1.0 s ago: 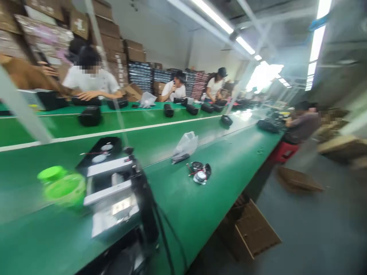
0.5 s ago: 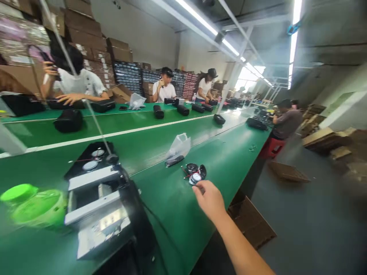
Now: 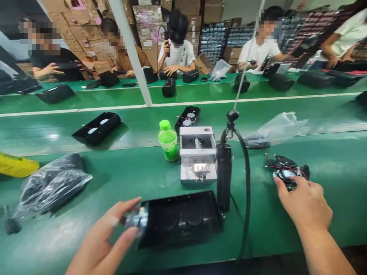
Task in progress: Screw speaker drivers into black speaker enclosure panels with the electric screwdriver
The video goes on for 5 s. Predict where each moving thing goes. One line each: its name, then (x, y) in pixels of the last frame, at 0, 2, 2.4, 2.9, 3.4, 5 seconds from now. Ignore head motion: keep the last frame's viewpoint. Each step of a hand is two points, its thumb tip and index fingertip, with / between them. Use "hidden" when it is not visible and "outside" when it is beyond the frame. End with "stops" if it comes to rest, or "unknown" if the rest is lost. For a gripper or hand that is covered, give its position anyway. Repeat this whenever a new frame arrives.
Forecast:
round speaker driver with red wire: (135, 222) (171, 217) stops
round speaker driver with red wire: (286, 178) (275, 249) (203, 223) (197, 216) (195, 215) (196, 213)
left hand: (140, 229)/(141, 204) (176, 228)/(177, 209) (182, 225)/(186, 225) (168, 220)/(175, 225) (162, 216)/(175, 218) (160, 221)/(170, 211)
right hand: (278, 176)/(290, 177) (315, 269)/(285, 233) (212, 237)/(194, 216) (201, 226)/(195, 209) (195, 230)/(195, 210) (202, 219)/(206, 189)

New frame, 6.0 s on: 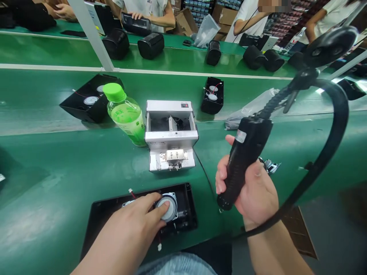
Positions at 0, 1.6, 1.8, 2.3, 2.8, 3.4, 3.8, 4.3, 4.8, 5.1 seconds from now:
black electric screwdriver: (243, 162) (219, 202) (210, 192) (196, 180) (188, 183) (195, 198) (190, 176) (182, 134) (187, 117) hidden
left hand: (158, 213)/(166, 205) (160, 219)/(170, 210) (160, 220)/(170, 211) (163, 219)/(170, 209) (164, 218)/(171, 209) (165, 218)/(170, 213) (164, 221)/(170, 213) (165, 222)/(170, 214) (164, 220)/(170, 212) (162, 219)/(170, 214)

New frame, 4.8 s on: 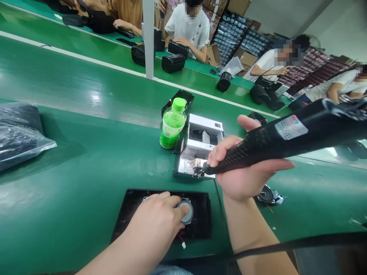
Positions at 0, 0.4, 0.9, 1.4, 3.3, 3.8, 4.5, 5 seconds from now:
black electric screwdriver: (278, 140) (302, 192) (270, 226) (259, 225) hidden (205, 195) (192, 197) (222, 185)
left hand: (179, 220)/(184, 215) (177, 219)/(184, 217) (177, 221)/(185, 207) (179, 218)/(186, 207) (176, 243)/(175, 239) (173, 243)/(175, 239) stops
right hand: (307, 155)/(235, 119) outside/(286, 144) (300, 233)/(263, 196) (299, 240)/(252, 199) unknown

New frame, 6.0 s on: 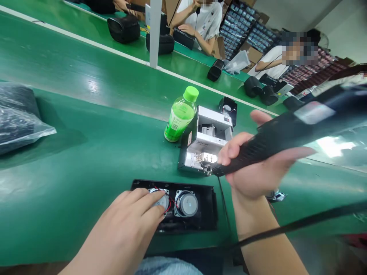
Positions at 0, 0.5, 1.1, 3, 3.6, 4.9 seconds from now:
black electric screwdriver: (284, 134) (259, 254) (228, 241) hidden (290, 143) (277, 183)
left hand: (155, 212)/(164, 210) (163, 212)/(168, 209) (165, 210)/(165, 218) (165, 199)/(167, 200) (163, 200)/(166, 198) (155, 210)/(166, 200)
right hand: (343, 147)/(253, 113) (265, 231)/(251, 225) (216, 202)/(205, 250) unknown

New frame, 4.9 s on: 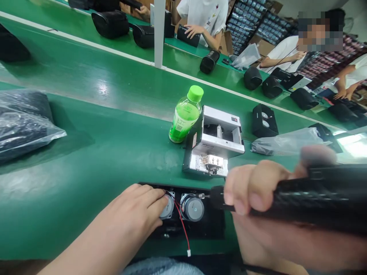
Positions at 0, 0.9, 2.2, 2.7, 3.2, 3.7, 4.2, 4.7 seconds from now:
black electric screwdriver: (298, 200) (247, 175) (264, 170) (262, 177) (260, 185) (240, 176) (229, 183) (229, 191)
left hand: (159, 213)/(170, 203) (163, 213)/(171, 206) (163, 214)/(173, 200) (176, 206)/(181, 212) (161, 214)/(166, 204) stops

